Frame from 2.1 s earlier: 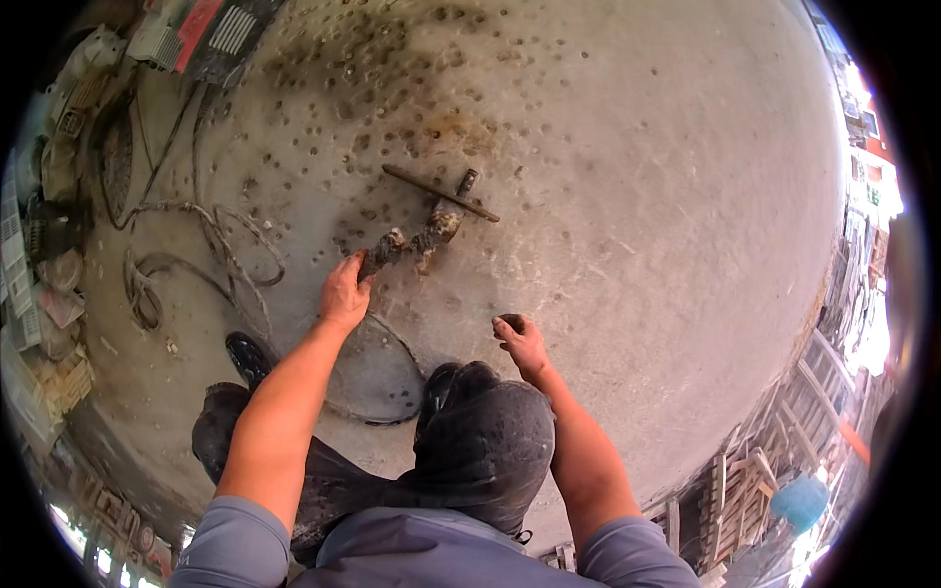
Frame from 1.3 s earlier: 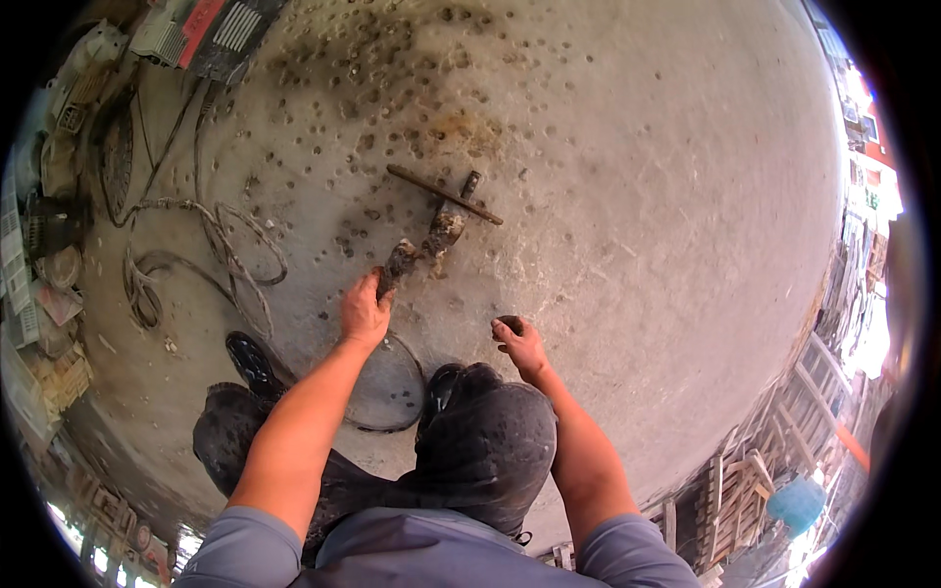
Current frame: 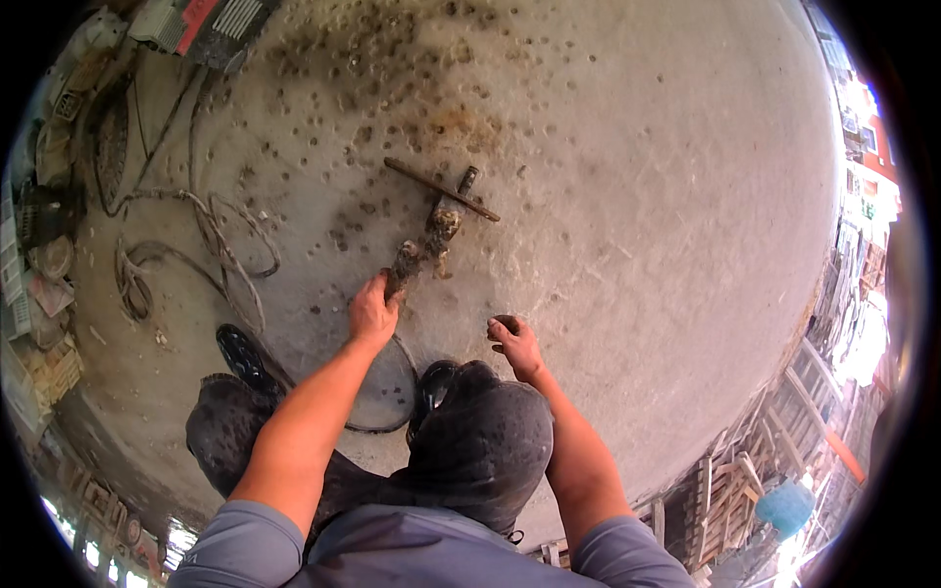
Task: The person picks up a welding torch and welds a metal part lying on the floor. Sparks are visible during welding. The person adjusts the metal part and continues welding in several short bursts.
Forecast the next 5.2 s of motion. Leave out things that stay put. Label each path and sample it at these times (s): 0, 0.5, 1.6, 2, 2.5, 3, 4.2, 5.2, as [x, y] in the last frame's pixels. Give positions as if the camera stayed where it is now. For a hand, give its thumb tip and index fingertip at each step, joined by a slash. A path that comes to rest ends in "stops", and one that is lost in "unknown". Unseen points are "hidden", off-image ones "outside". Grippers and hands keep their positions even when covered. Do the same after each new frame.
rusty welding ground clamp: [407, 263] [412, 261] [418, 258] [420, 265] [419, 265] [420, 264] [424, 267] [434, 266]
left hand: [396, 294]/[386, 270] [402, 293]/[389, 271] [408, 291]/[396, 276] [412, 300]/[397, 286] [412, 299]/[398, 281] [415, 294]/[398, 270] [424, 296]/[402, 275] [425, 299]/[418, 277]

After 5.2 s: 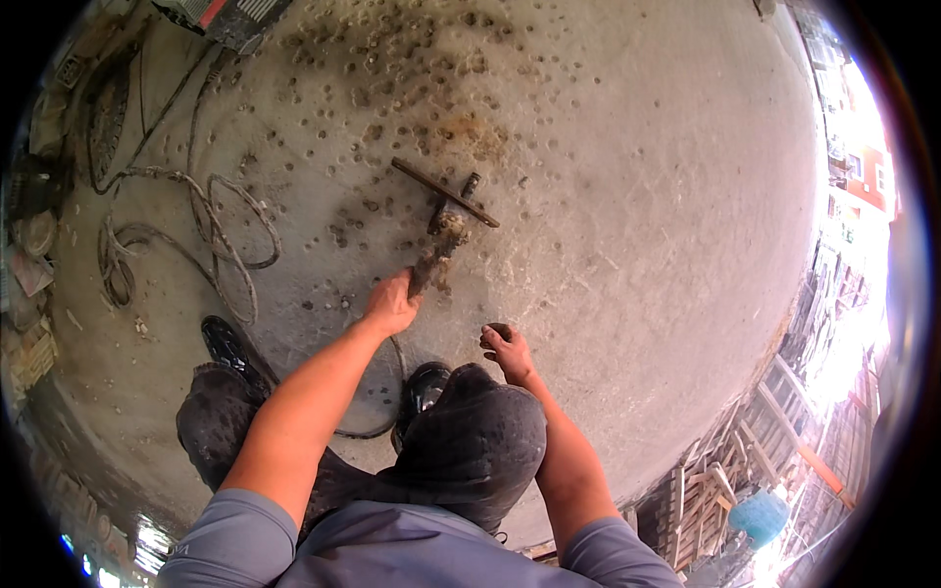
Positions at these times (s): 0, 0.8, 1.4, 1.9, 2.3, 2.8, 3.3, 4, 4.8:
rusty welding ground clamp: [428, 268] [428, 284] [426, 290] [415, 276] [418, 275] [412, 268] stops
left hand: [417, 299]/[411, 278] [426, 312]/[421, 286] [418, 314]/[401, 278] [418, 296]/[405, 265] [416, 293]/[403, 267] [414, 287]/[400, 261] [417, 288]/[397, 255] [297, 310]/[277, 264] [202, 585]/[198, 572]
right hand: [486, 327]/[484, 328] [479, 321]/[477, 320] [473, 318]/[471, 316] [474, 321]/[473, 321] [477, 324]/[475, 324] [476, 323]/[474, 323] [477, 323]/[476, 323] [482, 454]/[484, 447] outside/[393, 572]

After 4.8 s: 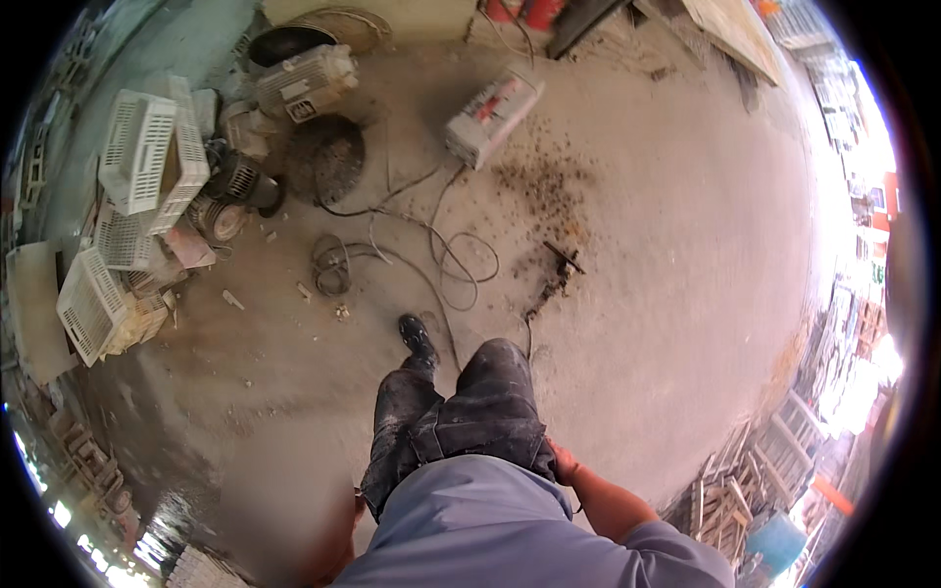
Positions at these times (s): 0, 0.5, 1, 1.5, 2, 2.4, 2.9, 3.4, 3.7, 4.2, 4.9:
left hand: [363, 494]/[355, 488] [327, 453]/[336, 446] [203, 224]/[221, 260] [259, 72]/[254, 85] [214, 150]/[208, 165] [273, 190]/[282, 202] [269, 170]/[278, 181] [270, 185]/[277, 197] [282, 210]/[288, 218] [282, 211]/[295, 220] [277, 214]/[297, 221]
right hand: [536, 448]/[532, 439] [488, 392]/[484, 388] [426, 363]/[423, 365] [421, 204]/[432, 214] outside outside outside outside outside outside outside

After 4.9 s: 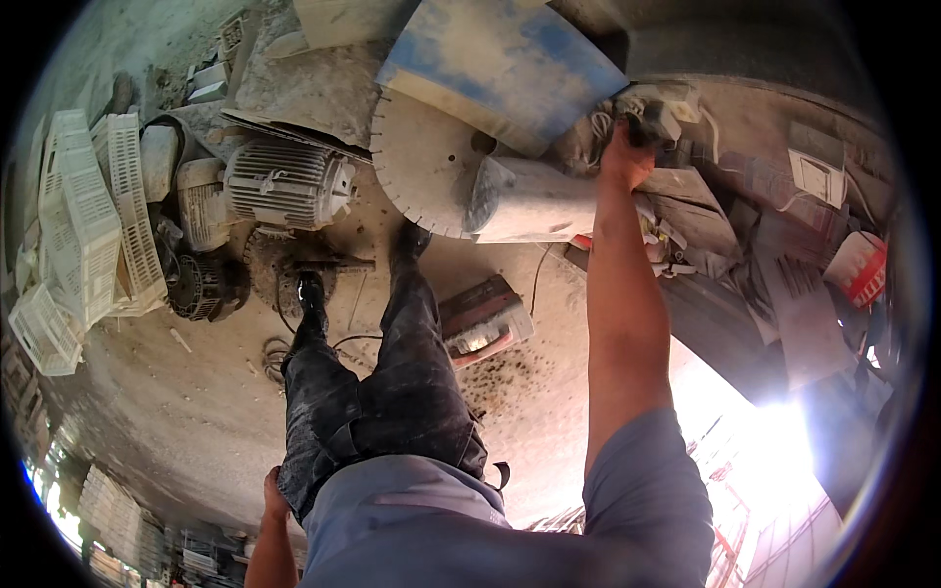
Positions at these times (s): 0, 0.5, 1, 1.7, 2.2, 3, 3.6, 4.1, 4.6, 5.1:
welding electrode holder with rod: [343, 266] [343, 266] [343, 266] [343, 266] [343, 266] [343, 266] [332, 238] [339, 246] [343, 261] [345, 246]
left hand: [280, 468]/[294, 468] [287, 469]/[296, 467] [299, 462]/[298, 458] [258, 446]/[255, 441] [168, 364]/[171, 357] [223, 326]/[222, 311] [284, 224]/[292, 197] [293, 236]/[296, 209] [299, 249]/[300, 238] [301, 231]/[300, 226]
right hand: [622, 118]/[638, 135] [621, 112]/[637, 130] [621, 108]/[630, 130] [652, 250]/[668, 251] [364, 477]/[367, 480] [290, 455]/[292, 454] [272, 462]/[284, 461] [276, 457]/[285, 456] [275, 456]/[282, 455] [274, 444]/[282, 445]

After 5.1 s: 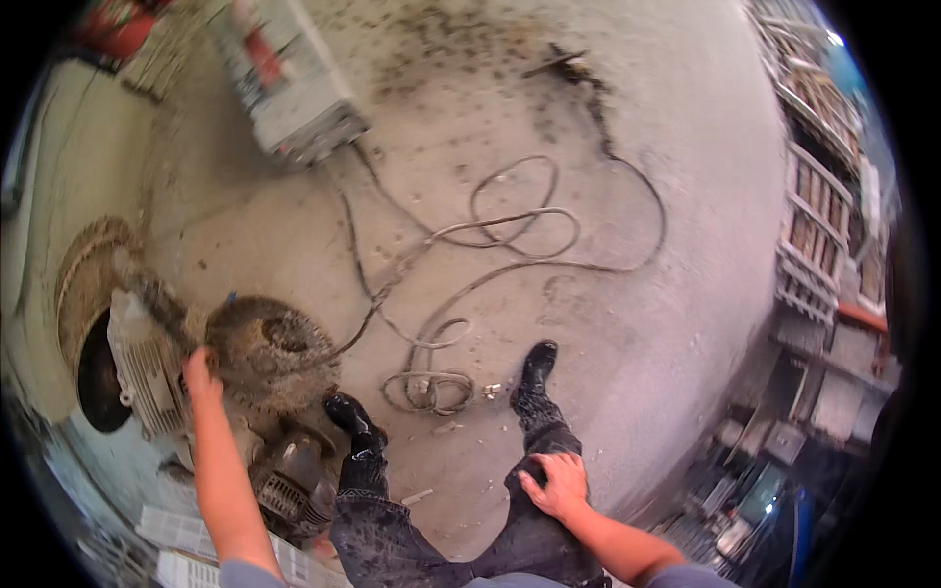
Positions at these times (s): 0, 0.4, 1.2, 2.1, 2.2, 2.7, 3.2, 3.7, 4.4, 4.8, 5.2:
welding electrode holder with rod: [159, 304] [188, 510] [872, 272] [821, 90] [808, 73] [783, 50] [793, 58] [769, 65] hidden [816, 46] [727, 45]
left hand: [204, 348]/[201, 349] [266, 514]/[243, 498] [814, 368]/[834, 341] [832, 210]/[823, 178] [826, 183]/[813, 154] [804, 133]/[785, 124] [726, 175]/[714, 180] [761, 223]/[750, 234] [812, 138]/[793, 148] [765, 139]/[755, 152] [601, 193]/[585, 182]
right hand: [523, 476]/[535, 459] [522, 490]/[532, 472] [871, 324]/[858, 306] [848, 150]/[818, 115] [828, 117]/[803, 94] [806, 94]/[785, 77] [833, 78]/[797, 66] [806, 91]/[794, 86] unknown

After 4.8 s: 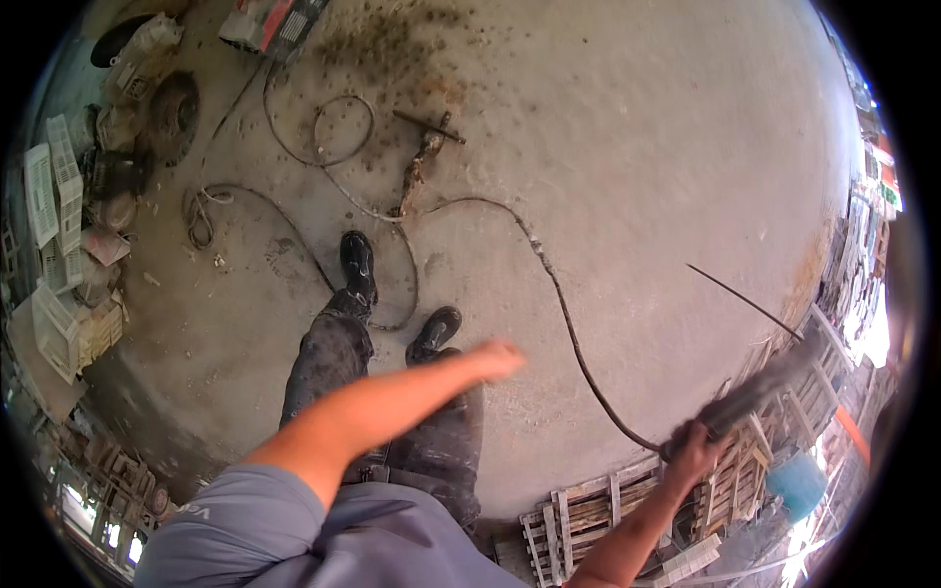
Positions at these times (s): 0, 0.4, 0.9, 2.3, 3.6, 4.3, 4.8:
welding electrode holder with rod: [744, 400] [633, 284] [607, 256] [614, 292] [602, 248] [580, 214] [600, 237]
left hand: [522, 358]/[509, 357] [352, 220]/[358, 206] [375, 243]/[376, 242] [416, 194]/[402, 180] [408, 189]/[402, 181] [411, 194]/[397, 168] [547, 253]/[550, 234]
right hand: [694, 422]/[721, 405] [601, 324]/[615, 312] [581, 299]/[591, 290] [576, 315]/[591, 311] [548, 280]/[572, 263] [544, 252]/[559, 242] [562, 277]/[576, 261]

